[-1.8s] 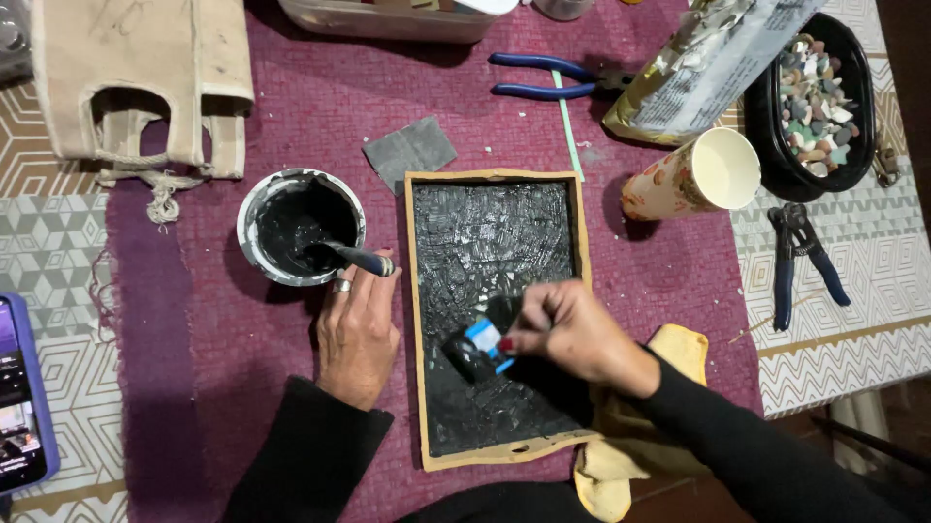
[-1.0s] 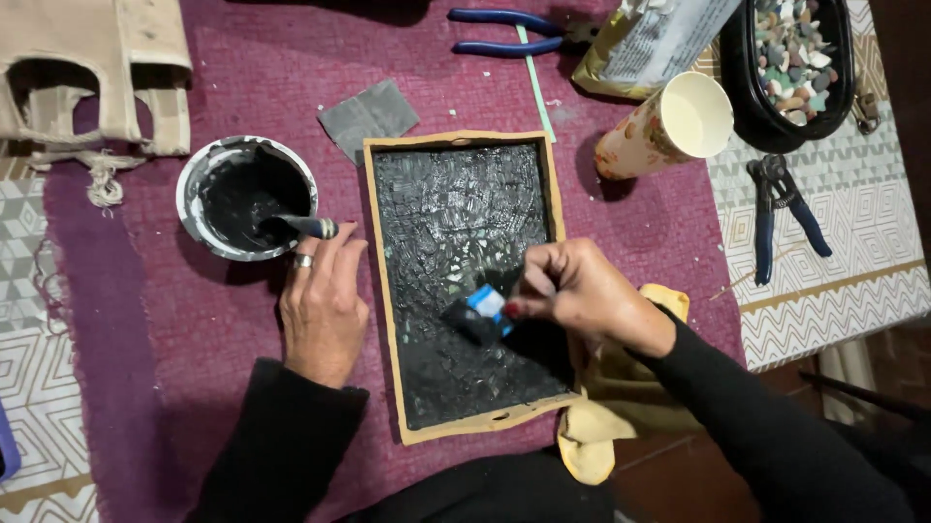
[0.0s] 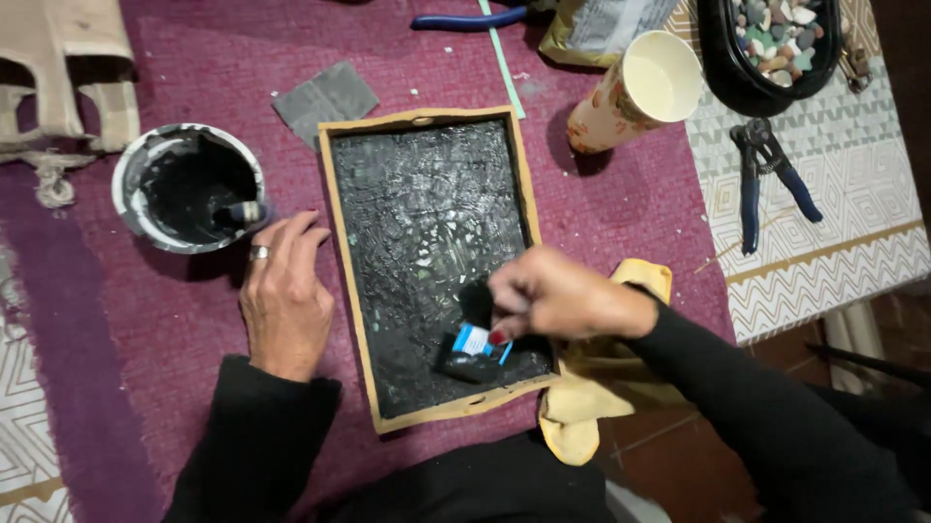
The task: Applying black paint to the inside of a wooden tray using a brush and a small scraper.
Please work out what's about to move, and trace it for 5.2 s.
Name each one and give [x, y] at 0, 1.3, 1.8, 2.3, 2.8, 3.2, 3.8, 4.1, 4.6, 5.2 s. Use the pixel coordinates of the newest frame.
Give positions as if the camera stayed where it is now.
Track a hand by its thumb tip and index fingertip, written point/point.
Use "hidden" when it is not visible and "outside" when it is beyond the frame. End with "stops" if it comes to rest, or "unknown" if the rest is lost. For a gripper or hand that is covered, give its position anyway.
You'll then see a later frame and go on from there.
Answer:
small blue paint-covered scraper card: [476, 353] [507, 342] [505, 318] [499, 287] [483, 270] [475, 261] [462, 248] [459, 305] [448, 269] [416, 235]
left hand: [304, 256]/[328, 233] [421, 361]/[430, 314] [405, 352]/[415, 278] [397, 345]/[385, 265] [390, 337]/[375, 261] [389, 337]/[370, 258] [376, 340]/[353, 251] [377, 325]/[350, 251] [372, 325]/[353, 252] [363, 307]/[341, 246]
right hand: [501, 336]/[531, 311] [545, 312]/[549, 313] [545, 304]/[545, 299] [541, 254]/[544, 256] [526, 239]/[525, 239] [497, 242]/[517, 219] [506, 245]/[522, 233] [499, 349]/[511, 366] [475, 275]/[493, 291] [449, 226]/[485, 219]

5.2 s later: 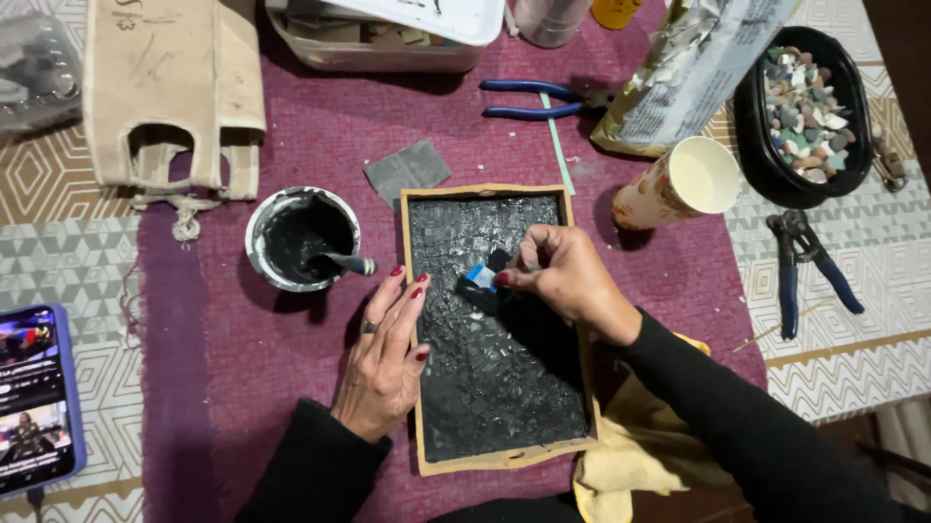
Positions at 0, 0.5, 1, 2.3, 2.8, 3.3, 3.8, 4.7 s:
small blue paint-covered scraper card: [479, 283] [461, 298] [449, 325] [441, 245] [432, 266] [457, 245] [466, 257] [503, 240]
left hand: [433, 343]/[422, 287] [381, 320]/[395, 279] [376, 319]/[392, 276] [388, 331]/[385, 280] [389, 332]/[387, 281] [384, 335]/[387, 279] [391, 337]/[385, 276] [394, 336]/[388, 274]
right hand: [508, 278]/[542, 273] [479, 292]/[508, 283] [465, 318]/[494, 300] [464, 240]/[491, 223] [450, 255]/[479, 233] [502, 255]/[499, 248] [497, 269]/[490, 257] [531, 248]/[522, 233]

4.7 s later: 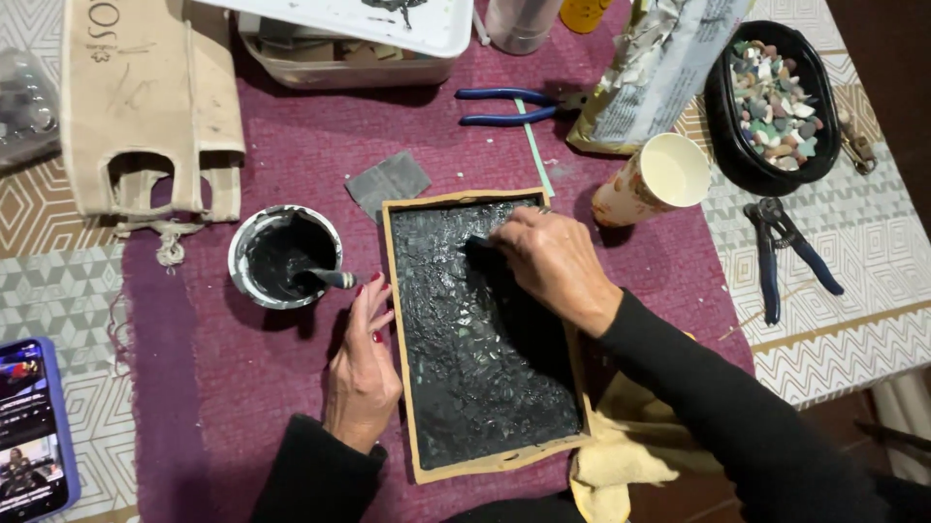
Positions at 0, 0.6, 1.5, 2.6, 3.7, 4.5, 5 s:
small blue paint-covered scraper card: [482, 244] [499, 232] [485, 225] [512, 278] [491, 259] [467, 245] [455, 242]
right hand: [509, 250]/[499, 236] [518, 241]/[500, 227] [501, 228]/[490, 219] [549, 281]/[532, 270] [517, 280]/[507, 272] [484, 268]/[478, 259] [480, 267]/[469, 252]

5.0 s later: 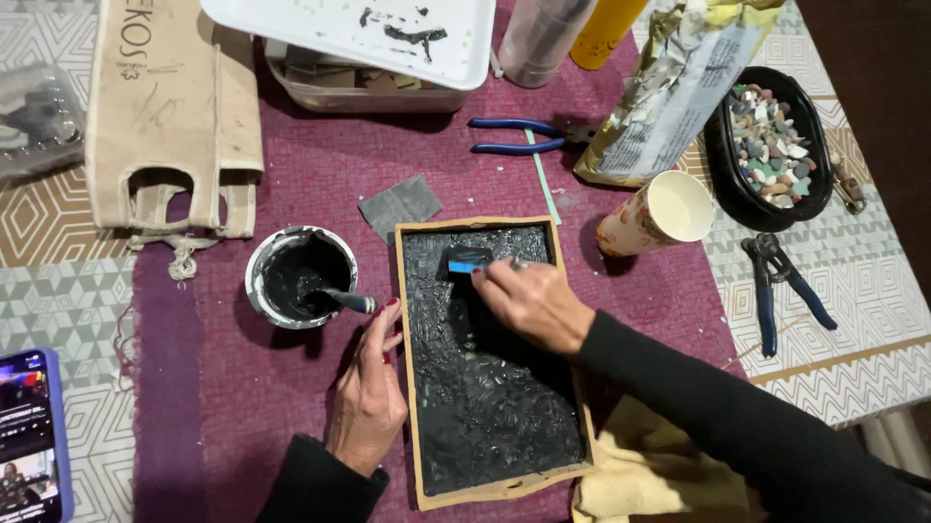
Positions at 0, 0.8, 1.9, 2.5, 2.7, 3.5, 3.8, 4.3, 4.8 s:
small blue paint-covered scraper card: [467, 260] [453, 320] [444, 273] [443, 265] [433, 302] [443, 363] [438, 265] [439, 353] [451, 389]
right hand: [491, 285]/[481, 271] [486, 340]/[479, 339] [475, 294]/[460, 284] [470, 287]/[461, 280] [461, 322]/[456, 318] [484, 393]/[468, 379] [464, 294]/[451, 284] [472, 379]/[469, 373] [486, 385]/[484, 383]

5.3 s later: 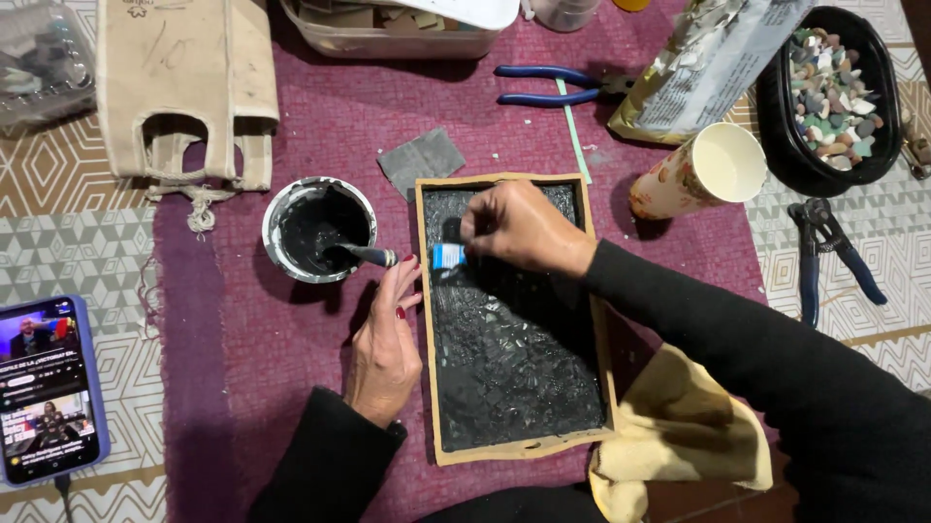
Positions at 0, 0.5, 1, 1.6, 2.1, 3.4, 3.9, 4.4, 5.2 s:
small blue paint-covered scraper card: [449, 260] [469, 230] [488, 227] [464, 359] [464, 219] [488, 333] [532, 260] [527, 326] [543, 237]
right hand: [472, 249]/[471, 242] [510, 241]/[490, 228] [516, 239]/[504, 230] [491, 391]/[488, 385] [480, 233]/[478, 230] [518, 354]/[503, 347] [558, 280]/[543, 265] [546, 344]/[538, 334] [562, 250]/[557, 240]

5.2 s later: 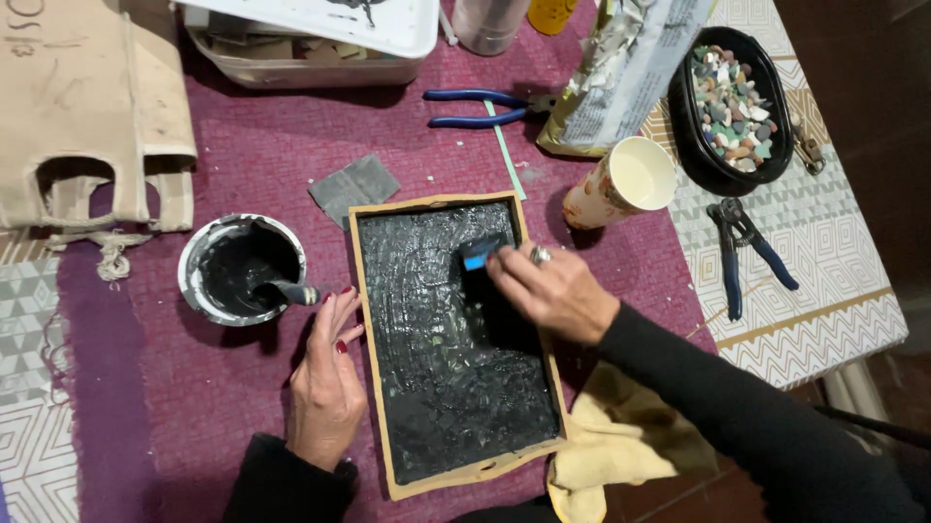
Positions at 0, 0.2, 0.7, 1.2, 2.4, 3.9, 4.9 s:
small blue paint-covered scraper card: [482, 254] [474, 232] [479, 259] [482, 252] [483, 249] [491, 258] outside
left hand: [342, 354]/[331, 295] [343, 354]/[333, 295] [345, 353]/[333, 297] [343, 358]/[332, 300] [344, 359]/[336, 300] [341, 353]/[334, 294] [352, 329]/[338, 311]
right hand: [501, 265]/[495, 256] [493, 249]/[484, 239] [507, 278]/[491, 263] [512, 272]/[500, 259] [503, 265]/[498, 258] [513, 277]/[502, 267] outside

